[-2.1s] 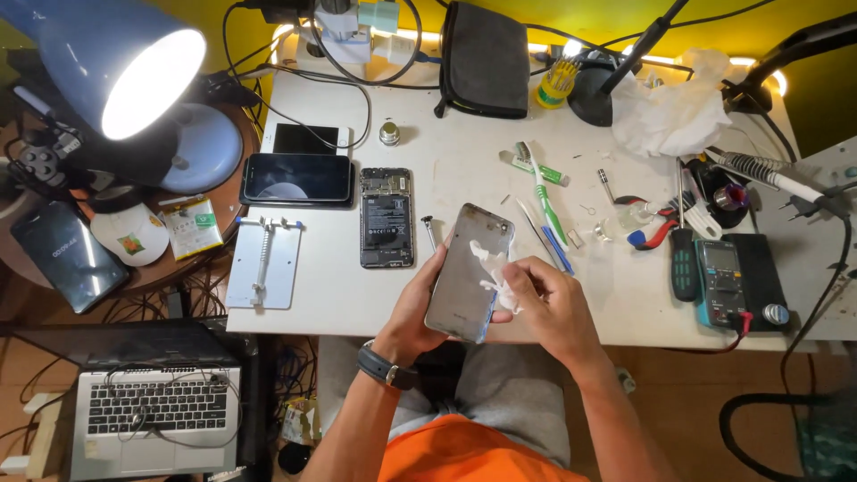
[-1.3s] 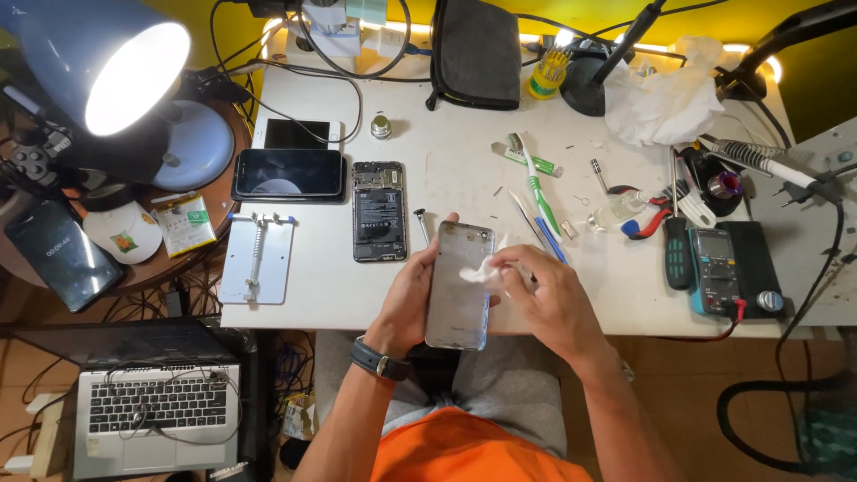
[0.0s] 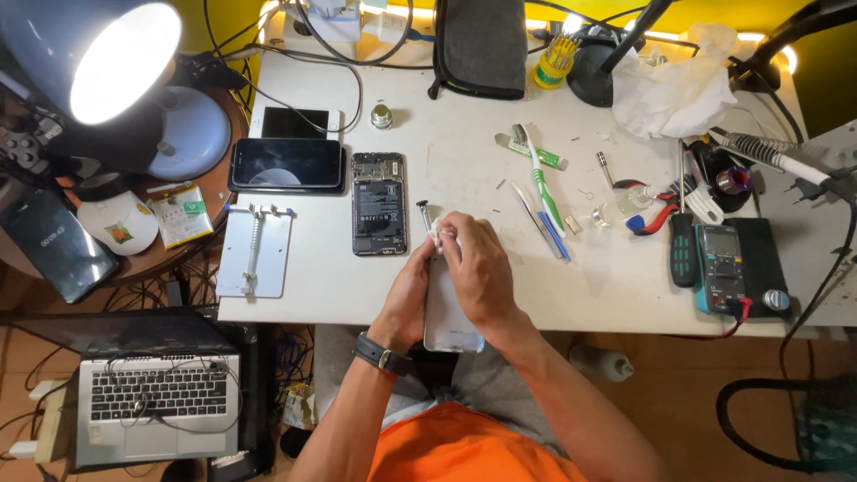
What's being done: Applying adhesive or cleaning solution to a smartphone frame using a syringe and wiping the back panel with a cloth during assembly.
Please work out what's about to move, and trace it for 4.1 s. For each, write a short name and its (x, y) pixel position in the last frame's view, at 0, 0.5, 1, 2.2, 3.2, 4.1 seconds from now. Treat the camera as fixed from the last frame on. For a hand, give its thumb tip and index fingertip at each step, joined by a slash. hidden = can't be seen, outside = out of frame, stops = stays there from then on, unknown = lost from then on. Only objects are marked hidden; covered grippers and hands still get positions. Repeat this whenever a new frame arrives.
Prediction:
silver phone back cover: (453, 295) (451, 297) (466, 287) (460, 295) (457, 284) (459, 276)
small white wiping tissue: (439, 237) (441, 240) (494, 235) (450, 236) (444, 241) (455, 317)
left hand: (435, 235)/(458, 245) (436, 234)/(463, 252) (450, 231)/(483, 215) (450, 238)/(472, 243) (439, 228)/(465, 211) (429, 230)/(461, 209)
right hand: (438, 235)/(444, 225) (442, 241)/(445, 231) (506, 233)/(505, 224) (461, 230)/(462, 229) (444, 263)/(434, 255) (469, 338)/(463, 327)

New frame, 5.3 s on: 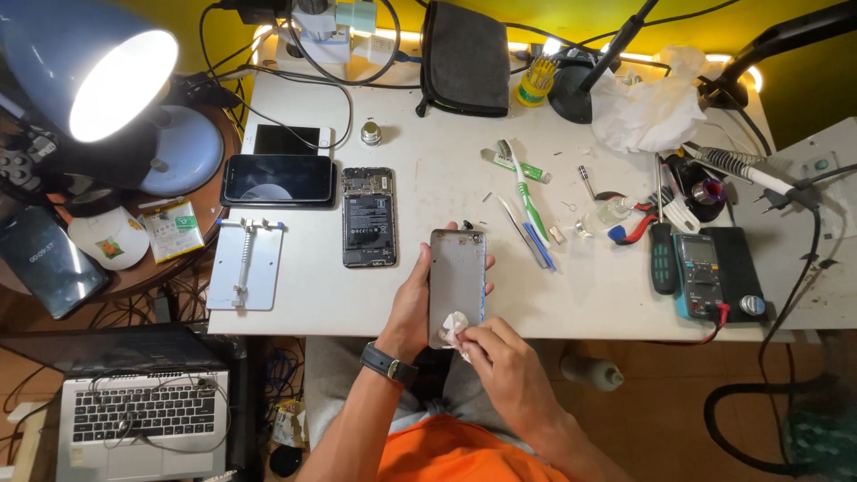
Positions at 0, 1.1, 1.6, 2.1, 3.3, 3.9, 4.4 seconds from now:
small white wiping tissue: (454, 328) (438, 332) (477, 304) (457, 322) (472, 306) (475, 306) (480, 290)
right hand: (464, 345)/(462, 338) (446, 361)/(439, 340) (490, 279)/(488, 275) (464, 330)/(456, 327) (459, 247)/(458, 246) (462, 243)/(457, 242) (484, 243)/(477, 238)

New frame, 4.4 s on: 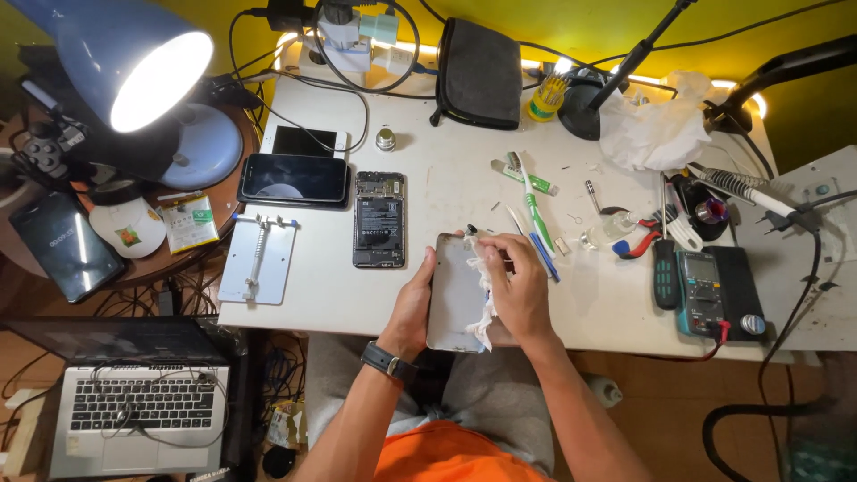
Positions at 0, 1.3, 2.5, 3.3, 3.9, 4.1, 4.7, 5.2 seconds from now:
small white wiping tissue: (483, 295) (481, 297) (445, 284) (501, 285) (516, 259) (496, 262) (490, 260) (489, 262)
left hand: (438, 234)/(468, 240) (438, 250)/(460, 257) (433, 242)/(467, 260) (435, 243)/(462, 231) (439, 245)/(459, 227) stops
right hand: (490, 248)/(483, 244) (477, 242)/(464, 234) (443, 280)/(447, 275) (511, 257)/(497, 249) (516, 250)/(528, 232) (489, 256)/(491, 250) (482, 256)/(477, 247) (488, 253)/(475, 239)

